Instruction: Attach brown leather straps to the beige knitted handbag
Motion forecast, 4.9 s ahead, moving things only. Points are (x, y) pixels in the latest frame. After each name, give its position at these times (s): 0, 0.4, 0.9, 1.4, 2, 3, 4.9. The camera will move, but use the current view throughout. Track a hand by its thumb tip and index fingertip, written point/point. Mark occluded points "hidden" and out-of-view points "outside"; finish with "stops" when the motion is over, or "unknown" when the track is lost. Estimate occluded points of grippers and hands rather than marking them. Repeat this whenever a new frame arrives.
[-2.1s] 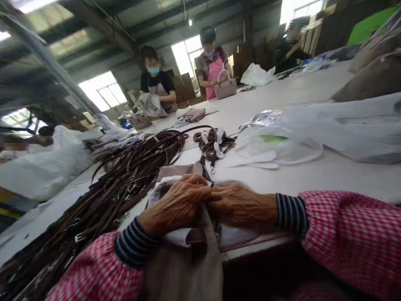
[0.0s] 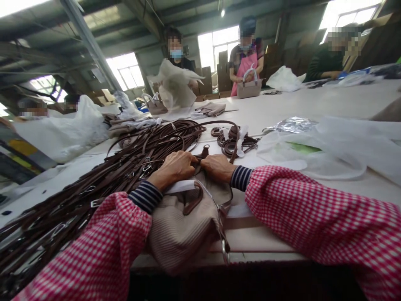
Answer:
beige knitted handbag: (187, 216) (188, 215) (189, 215) (191, 219) (188, 219) (197, 209) (193, 196)
left hand: (190, 169)/(198, 164) (189, 168)/(196, 165) (190, 168)/(195, 165) (192, 168)/(197, 165) (203, 172)/(207, 174) (199, 180)/(203, 187) (202, 178)/(201, 184)
right hand: (204, 166)/(204, 168) (196, 169)/(200, 171) (205, 169)/(206, 166) (205, 168)/(208, 170) (211, 182)/(219, 192) (214, 188)/(216, 190) (316, 135)/(312, 133)

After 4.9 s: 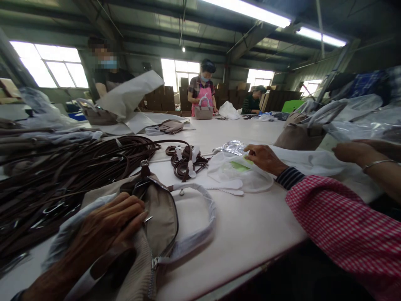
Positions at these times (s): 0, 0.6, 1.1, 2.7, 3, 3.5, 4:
beige knitted handbag: (128, 238) (119, 282) (124, 275) (125, 269) (124, 270) (125, 266) (117, 277)
coiled brown leather strap: (183, 169) (183, 169) (183, 169) (182, 164) (169, 159) (185, 205) (186, 209)
small green packet: (248, 155) (150, 201) hidden hidden hidden hidden hidden
left hand: (145, 210)/(144, 218) (145, 207)/(141, 219) (154, 204)/(146, 216) (152, 205)/(151, 208) (155, 206)/(146, 216) (153, 230)/(155, 228) (155, 215)/(155, 213)
right hand: (247, 158)/(245, 156) (150, 202)/(150, 198) (151, 203)/(147, 205) (179, 175)/(181, 172) (168, 175)/(167, 172) (202, 210)/(192, 214) (180, 196)/(181, 200)

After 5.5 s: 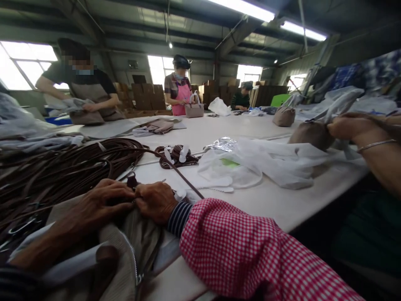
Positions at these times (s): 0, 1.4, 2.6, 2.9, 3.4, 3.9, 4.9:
beige knitted handbag: (107, 251) hidden (106, 283) (106, 284) (112, 282) (103, 292) (106, 293)
right hand: (135, 200)/(136, 196) (258, 195)/(261, 199) (179, 181)/(184, 184) (175, 183)/(177, 186) (159, 189)/(155, 192) (152, 189)/(149, 195) (140, 195)/(144, 195)

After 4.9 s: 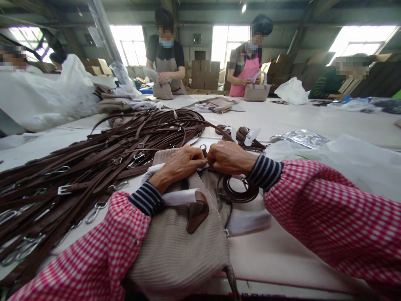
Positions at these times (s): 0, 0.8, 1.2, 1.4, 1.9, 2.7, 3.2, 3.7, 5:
beige knitted handbag: (185, 226) (186, 223) (185, 220) (184, 219) (188, 221) (187, 221) (187, 221) (185, 219) (186, 211)
coiled brown leather strap: (239, 186) (237, 186) (237, 183) (235, 182) (233, 184) (230, 185) (232, 184) (230, 187) (224, 185)
left hand: (203, 164)/(201, 167) (202, 163)/(201, 166) (203, 156)/(201, 160) (202, 156)/(200, 160) (204, 157)/(203, 162) (203, 156)/(202, 160) (204, 157)/(204, 162) (204, 159)/(202, 163) (201, 155)/(199, 161)
right hand: (213, 163)/(213, 165) (226, 158)/(224, 162) (220, 155)/(219, 158) (220, 153)/(221, 157) (210, 137)/(215, 144) (205, 153)/(206, 155) (202, 155)/(206, 157) (203, 158)/(207, 160) (196, 153)/(202, 157)

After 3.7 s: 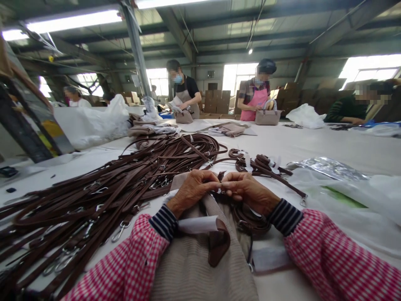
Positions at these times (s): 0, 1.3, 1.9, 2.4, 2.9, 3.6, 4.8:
beige knitted handbag: (204, 249) (202, 242) (191, 249) (177, 246) (168, 247) (165, 234) (237, 138)
coiled brown leather strap: (251, 218) (244, 216) (256, 222) (245, 207) (223, 219) hidden hidden
left hand: (223, 186)/(220, 189) (219, 181)/(217, 187) (235, 236)/(245, 252) (242, 240)/(222, 243) (259, 246)/(221, 238) unknown
right hand: (222, 185)/(225, 187) (216, 180)/(220, 183) (269, 221)/(264, 220) (257, 228)/(257, 227) (230, 234)/(231, 237) (220, 239)/(212, 235) (244, 131)/(240, 138)

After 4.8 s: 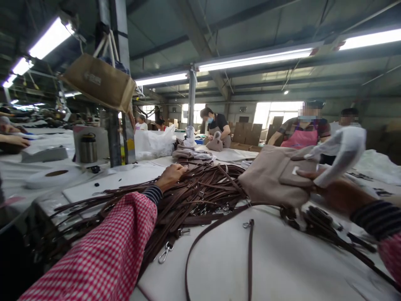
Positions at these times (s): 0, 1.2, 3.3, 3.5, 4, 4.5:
beige knitted handbag: (279, 177) (289, 177) stops
beige knitted handbag: (190, 156) (190, 156) outside outside outside outside
left hand: (189, 168)/(186, 173) (186, 173)/(189, 170) (254, 237)/(243, 235) (253, 233)/(247, 226) (388, 293)/(360, 281) (351, 286)/(332, 282)
right hand: (298, 177)/(293, 182) (196, 184)/(196, 183) unknown

